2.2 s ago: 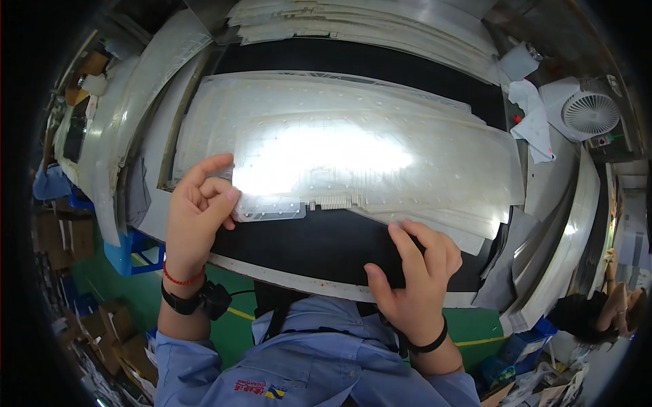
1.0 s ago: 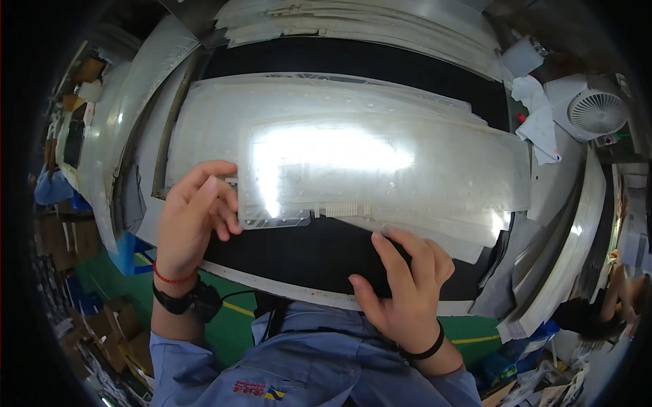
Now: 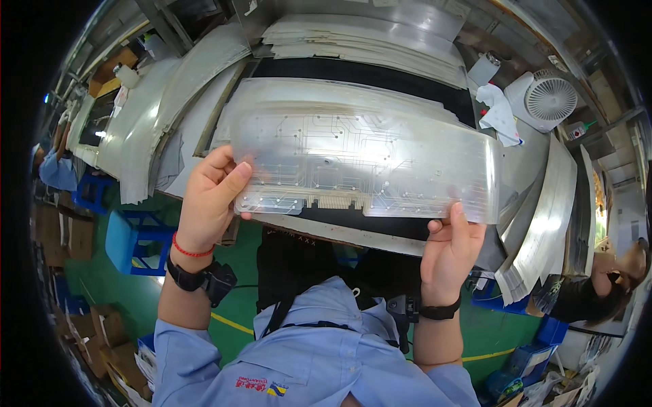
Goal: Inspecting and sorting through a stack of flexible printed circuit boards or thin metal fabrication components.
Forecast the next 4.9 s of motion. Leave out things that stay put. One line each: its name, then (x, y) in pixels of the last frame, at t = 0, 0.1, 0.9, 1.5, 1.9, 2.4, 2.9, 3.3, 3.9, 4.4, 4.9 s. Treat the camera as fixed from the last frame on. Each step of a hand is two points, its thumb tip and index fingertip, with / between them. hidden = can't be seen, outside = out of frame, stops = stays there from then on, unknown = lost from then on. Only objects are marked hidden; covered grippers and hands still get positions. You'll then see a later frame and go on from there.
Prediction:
translucent flexible circuit sheet: (365, 163) (362, 164) (501, 247) (537, 228) (540, 224) (539, 216) (522, 208) (538, 215) (536, 216) (537, 222) (535, 223)
left hand: (243, 161)/(256, 156) (242, 163)/(256, 156) (362, 204)/(366, 182) (484, 232)/(481, 216) (477, 199)/(470, 205) (500, 248)/(484, 234) (518, 197)/(500, 186) (512, 201)/(503, 184) (512, 202)/(502, 183) (511, 200)/(505, 183) (510, 193)/(504, 183)
right hand: (461, 206)/(469, 187) (462, 208)/(470, 188) (523, 302)/(548, 269) (539, 276)/(546, 266) (531, 281)/(544, 268) (521, 292)/(540, 270) (561, 263)/(563, 248) (553, 235)/(557, 222) (553, 233)/(555, 221) (559, 237)/(559, 227) (524, 290)/(528, 284)

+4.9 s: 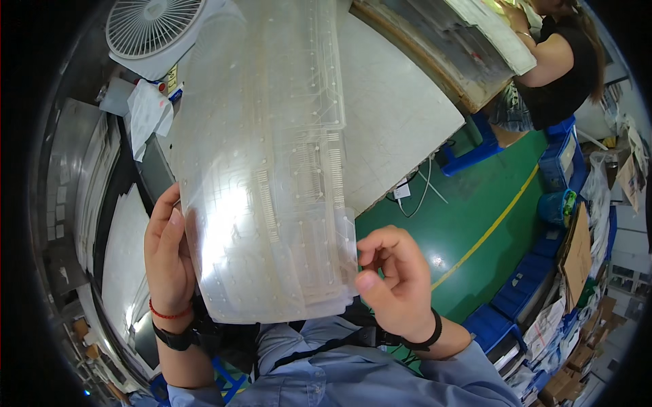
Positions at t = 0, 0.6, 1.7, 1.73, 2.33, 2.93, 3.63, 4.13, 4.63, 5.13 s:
translucent flexible circuit sheet: (270, 153) (296, 151) (440, 108) (446, 110) (533, 90) (374, 205) hidden hidden hidden hidden
left hand: (175, 211)/(186, 183) (182, 210)/(193, 192) (222, 211)/(224, 188) (223, 210)/(227, 187) (195, 196)/(198, 169) (138, 328)/(154, 280) unknown
right hand: (349, 277)/(363, 246) (386, 275)/(396, 270) (536, 230)/(545, 200) (539, 229)/(548, 200) unknown

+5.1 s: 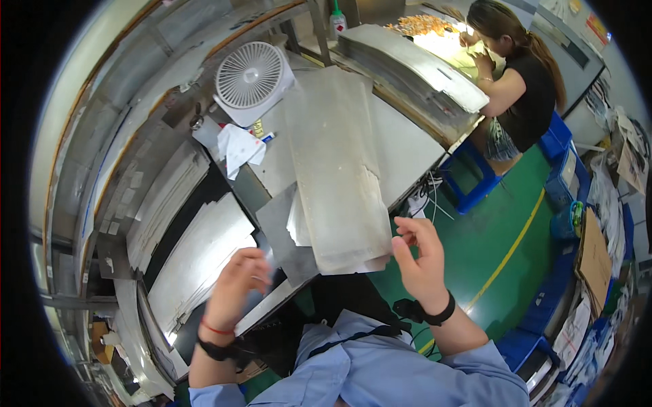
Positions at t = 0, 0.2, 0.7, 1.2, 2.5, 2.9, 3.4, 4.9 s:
stack of translucent circuit sheets: (336, 171) (336, 171) (341, 167) (340, 163) (333, 166) (329, 169) (322, 172) (321, 173)
left hand: (251, 260)/(260, 254) (295, 252)/(298, 240) (291, 249)/(289, 226) (280, 247)/(290, 236) (272, 258)/(271, 236) (277, 258)/(270, 244) (281, 264)/(276, 254) (280, 256)/(268, 243)
right hand: (394, 242)/(398, 222) (379, 258)/(387, 236) (348, 279)/(353, 250) (345, 280)/(348, 254) (341, 275)/(341, 247) (335, 283)/(336, 259) (335, 285)/(336, 261) (343, 285)/(340, 266)

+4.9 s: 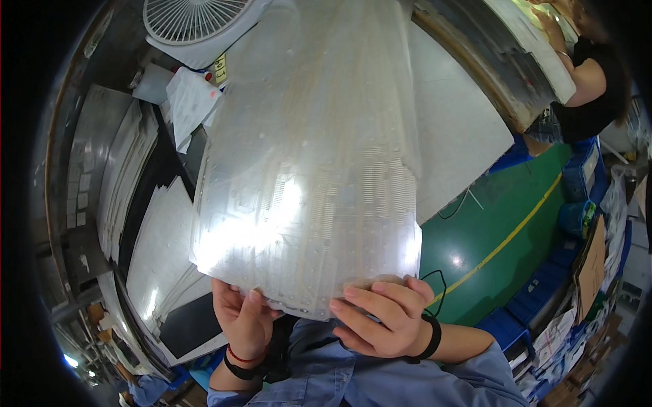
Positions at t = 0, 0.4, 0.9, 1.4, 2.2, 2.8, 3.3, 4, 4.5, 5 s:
stack of translucent circuit sheets: (311, 163) (312, 150) (315, 142) (309, 144) (284, 156) (287, 164) (283, 163) (277, 164) stops
left hand: (252, 288)/(236, 254) (244, 295)/(225, 257) (251, 301)/(227, 260) (243, 300)/(220, 255) (214, 296)/(217, 254) (222, 298)/(207, 252) (212, 295)/(205, 251) (204, 293)/(205, 254) (205, 295)/(202, 255) (199, 293)/(205, 256)
right hand: (341, 330)/(338, 310) (343, 322)/(350, 289) (351, 329)/(366, 284) (346, 332)/(378, 262) (292, 332)/(302, 274) (301, 343)/(314, 279) (305, 339)/(322, 274) (299, 338)/(313, 277) stops

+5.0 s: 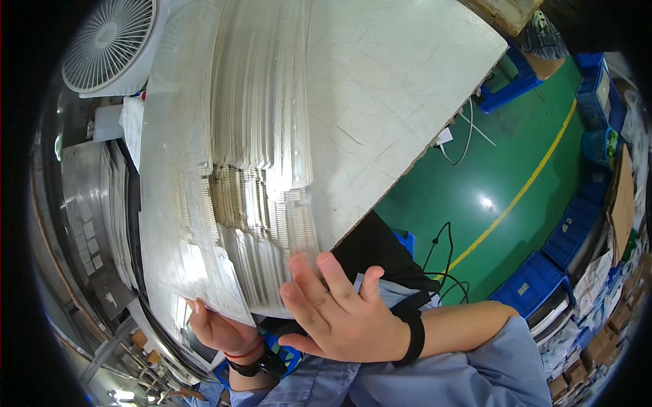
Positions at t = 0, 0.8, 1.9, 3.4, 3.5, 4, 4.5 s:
stack of translucent circuit sheets: (226, 158) (227, 162) (232, 174) (211, 155) (203, 157) (208, 150) (206, 150)
left hand: (191, 305)/(190, 267) (183, 304)/(199, 264) (186, 306)/(190, 267) (167, 296)/(168, 265) (160, 288)/(163, 259) (159, 281)/(163, 248) (155, 281)/(162, 251)
right hand: (288, 338)/(282, 279) (251, 341)/(225, 300) (292, 319)/(300, 319) (285, 328)/(294, 259) (284, 328)/(291, 261) (274, 320)/(287, 259) (271, 326)/(273, 260)

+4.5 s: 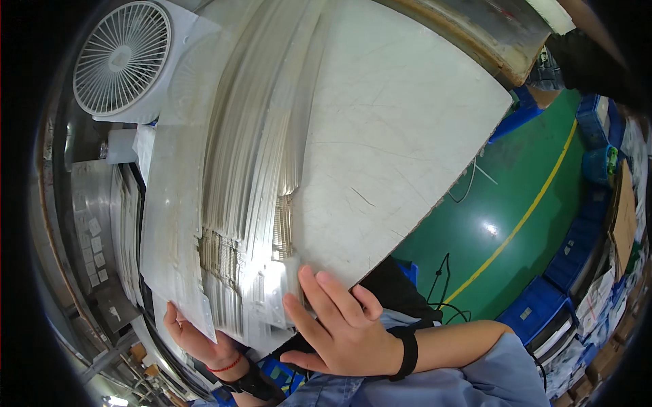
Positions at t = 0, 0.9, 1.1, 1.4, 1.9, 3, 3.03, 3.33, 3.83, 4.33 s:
stack of translucent circuit sheets: (222, 188) (242, 203) (229, 206) (221, 211) (226, 191) (228, 184) (226, 184) (233, 191) (267, 197) (261, 188)
left hand: (168, 305)/(175, 278) (180, 320)/(176, 287) (189, 311)/(182, 275) (166, 244)/(192, 210) (162, 206)/(193, 195) (134, 189)/(195, 183) (134, 190)/(194, 184) (128, 201)/(191, 185) (162, 216)/(222, 202) (138, 225)/(201, 205)
right hand: (284, 355)/(287, 298) (317, 358)/(345, 277) (319, 349)/(349, 267) (318, 288)/(345, 186) (215, 282)/(254, 185) (238, 369)/(257, 300) (238, 370)/(256, 299) (288, 366)/(311, 285) (364, 303)/(344, 311) (319, 307)/(322, 295)

